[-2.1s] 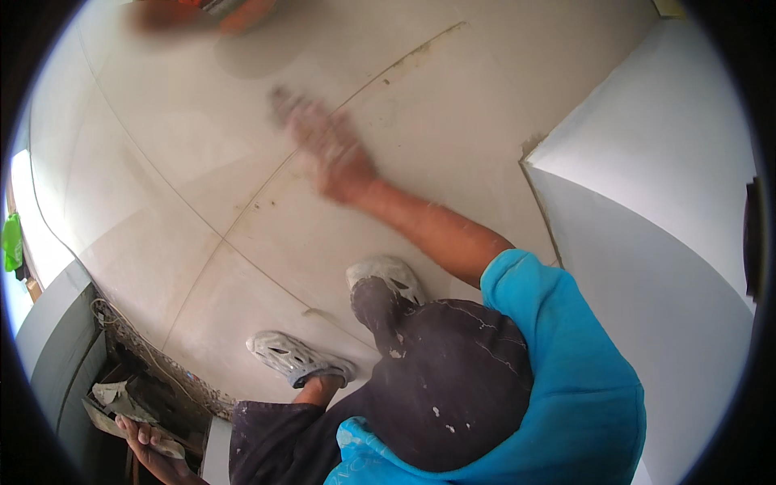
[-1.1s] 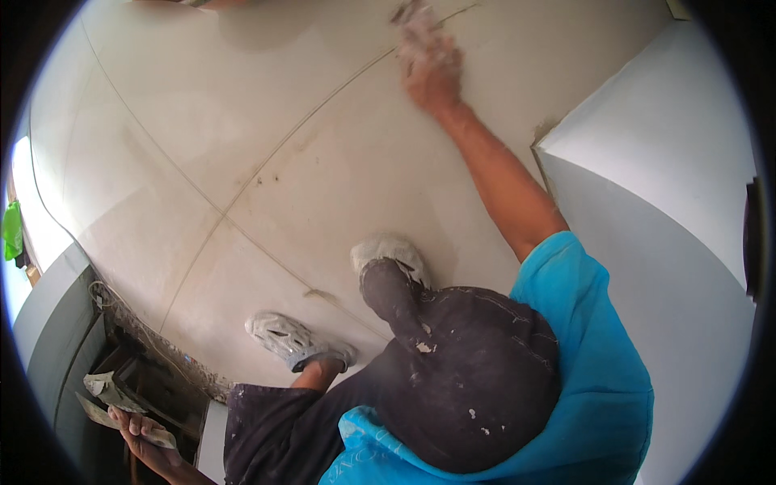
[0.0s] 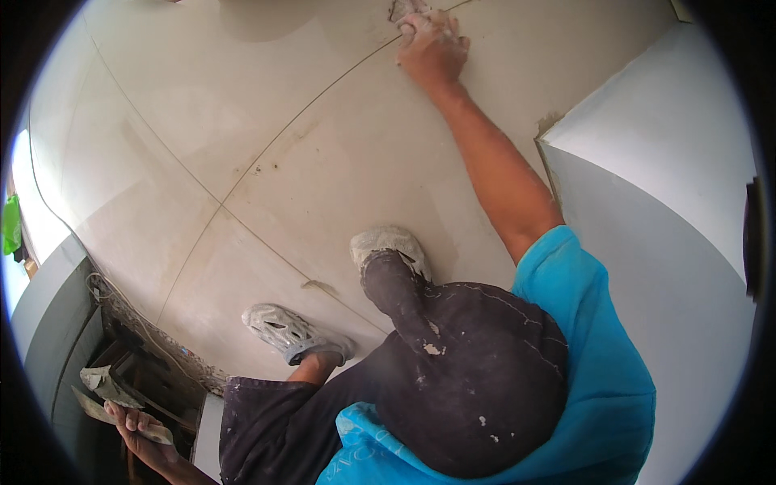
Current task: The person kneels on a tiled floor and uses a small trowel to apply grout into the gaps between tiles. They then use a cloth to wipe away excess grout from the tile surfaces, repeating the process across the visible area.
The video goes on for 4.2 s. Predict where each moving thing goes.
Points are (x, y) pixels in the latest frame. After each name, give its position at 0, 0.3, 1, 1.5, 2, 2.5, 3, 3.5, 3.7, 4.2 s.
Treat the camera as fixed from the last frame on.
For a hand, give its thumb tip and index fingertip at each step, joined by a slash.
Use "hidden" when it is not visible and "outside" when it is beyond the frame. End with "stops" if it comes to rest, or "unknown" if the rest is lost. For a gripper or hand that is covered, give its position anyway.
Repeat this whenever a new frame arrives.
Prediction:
dirty pinkish cloth: (410, 13) (396, 23) (473, 8) (453, 1) (289, 82) (356, 99) hidden hidden hidden (413, 151)
putty knife with white handle: (113, 416) (114, 419) (113, 406) (107, 416) (109, 408) (151, 281) (269, 193) (287, 189) (282, 185) (334, 208)
flat scraper loaded with grout: (101, 382) (102, 385) (102, 370) (93, 377) (99, 370) (202, 241) (347, 127) (335, 173) (333, 178) (294, 146)
left hand: (117, 416)/(111, 397) (118, 418)/(112, 401) (113, 406)/(109, 388) (108, 404)/(103, 388) (106, 397)/(102, 383) (176, 269)/(177, 265) (314, 173)/(304, 175) (279, 202)/(267, 158) (273, 205)/(264, 161) (281, 177)/(288, 158)
right hand: (396, 37)/(395, 31) (395, 36)/(396, 31) (450, 24)/(454, 5) (437, 35)/(432, 12) (330, 92)/(299, 75) (392, 130)/(369, 104) (375, 144)/(365, 116) (359, 148)/(330, 129) (360, 154)/(332, 131) (327, 169)/(320, 138)

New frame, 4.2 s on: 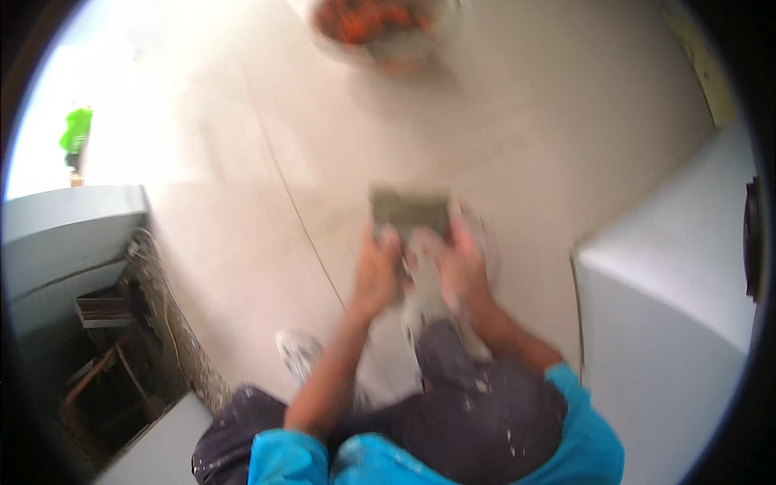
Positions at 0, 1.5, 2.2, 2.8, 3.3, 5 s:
putty knife with white handle: (422, 267) (517, 198) (524, 179) (589, 149) stops
flat scraper loaded with grout: (410, 212) (418, 270) (419, 266) (414, 266) stops
left hand: (397, 229)/(398, 219) (403, 277)/(414, 268) (406, 277)/(416, 267) (400, 276)/(411, 267) stops
right hand: (430, 236)/(427, 214) (510, 194)/(505, 180) (517, 178)/(516, 173) (570, 143)/(576, 158) (569, 138)/(572, 150) (564, 141)/(567, 155)

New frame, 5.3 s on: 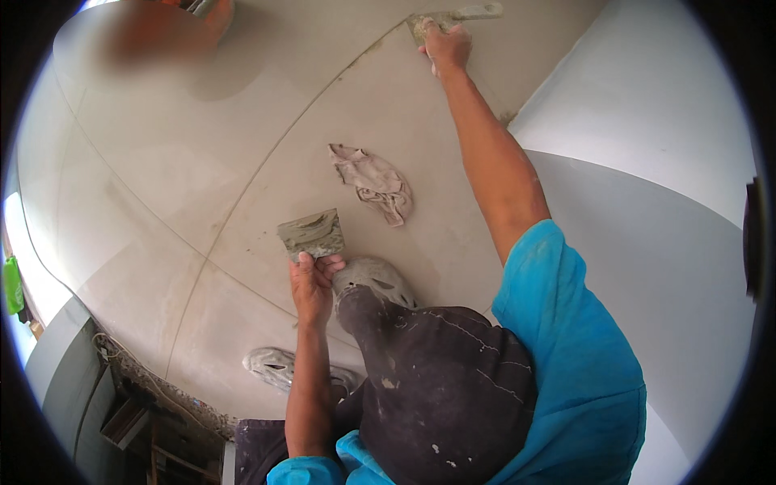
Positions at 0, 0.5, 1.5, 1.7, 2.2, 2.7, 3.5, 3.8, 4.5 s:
putty knife with white handle: (451, 18) (425, 33) (412, 42) (398, 49) (399, 50) (402, 51) (394, 52) (402, 46) (398, 52)
right hand: (419, 25)/(431, 36) (399, 39)/(415, 51) (379, 54)/(392, 62) (378, 59)/(389, 67) (377, 59)/(390, 71) (379, 58)/(391, 70) (375, 61)/(385, 73) (378, 57)/(391, 66) (373, 63)/(386, 71)

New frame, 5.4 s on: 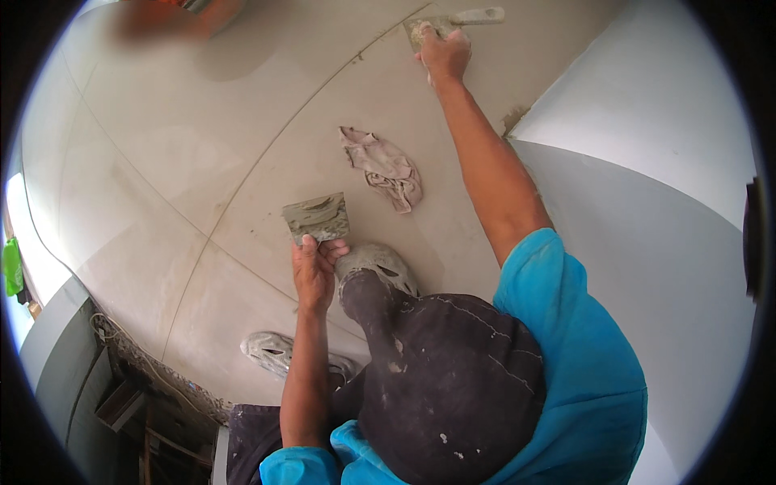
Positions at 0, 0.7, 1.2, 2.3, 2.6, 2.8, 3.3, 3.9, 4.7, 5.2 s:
putty knife with white handle: (449, 21) (453, 15) (444, 19) (438, 17) (474, 1) (476, 0) (474, 2) (482, 2) (471, 8) (471, 9)
right hand: (420, 29)/(431, 41) (429, 17)/(439, 31) (418, 23)/(432, 35) (411, 26)/(425, 37) (445, 4)/(454, 16) (446, 4)/(456, 17) (447, 4)/(459, 15) (456, 5)/(466, 13) (444, 12)/(457, 23) (441, 12)/(452, 24)

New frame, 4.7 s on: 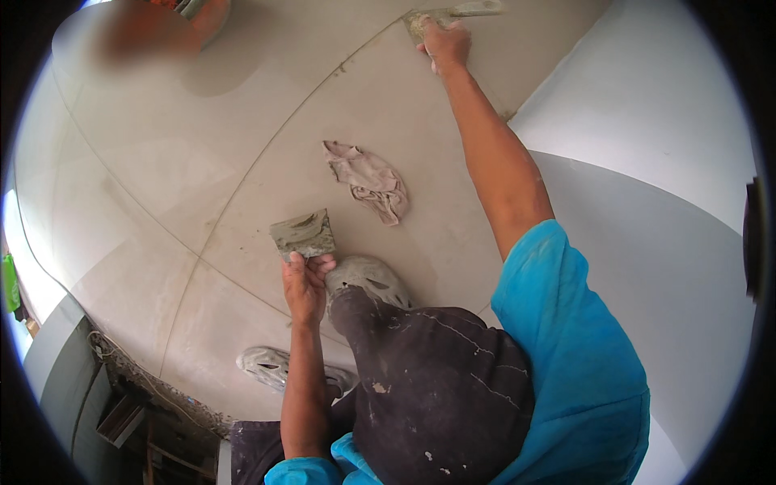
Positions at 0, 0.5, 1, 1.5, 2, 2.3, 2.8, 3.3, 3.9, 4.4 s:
putty knife with white handle: (450, 13) (450, 14) (462, 36) (439, 31) (437, 28) (438, 27) (437, 28) (440, 27) (444, 20) (435, 39)
right hand: (422, 19)/(436, 29) (420, 19)/(431, 31) (437, 26)/(445, 33) (418, 26)/(428, 24) (417, 22)/(432, 18) (416, 20)/(432, 18) (414, 22)/(431, 20) (418, 20)/(434, 18) (423, 14)/(436, 15) (410, 31)/(424, 27)

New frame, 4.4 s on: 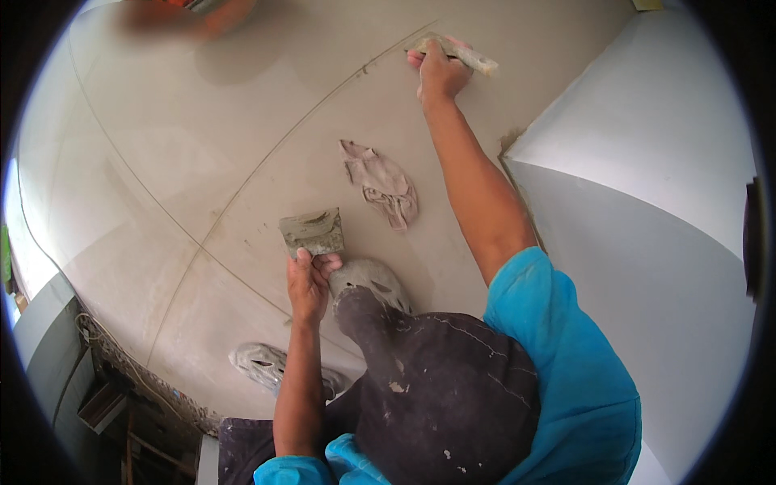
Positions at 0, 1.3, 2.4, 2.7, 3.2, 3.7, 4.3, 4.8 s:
dirty pinkish cloth: (382, 183) (382, 183) (382, 183) (382, 183) (391, 163) (394, 167) (281, 150) (283, 107)
putty knife with white handle: (455, 50) (435, 61) (432, 87) (301, 217) (252, 230) (136, 351) (133, 392) (129, 364)
flat scraper loaded with grout: (312, 234) (312, 235) (299, 232) (259, 218) (146, 243) (67, 388) (92, 441) (78, 408)
left hand: (299, 250)/(309, 233) (299, 250)/(310, 233) (281, 252)/(293, 230) (239, 246)/(266, 201) (150, 272)/(173, 239) (83, 411)/(77, 368) (102, 448)/(94, 411) (96, 427)/(92, 389)
right hand: (432, 40)/(445, 37) (415, 51)/(431, 47) (393, 88)/(396, 81) (325, 251)/(333, 234) (398, 147)/(389, 136) (396, 161)/(392, 138) (339, 146)/(311, 141) (317, 150)/(295, 124)

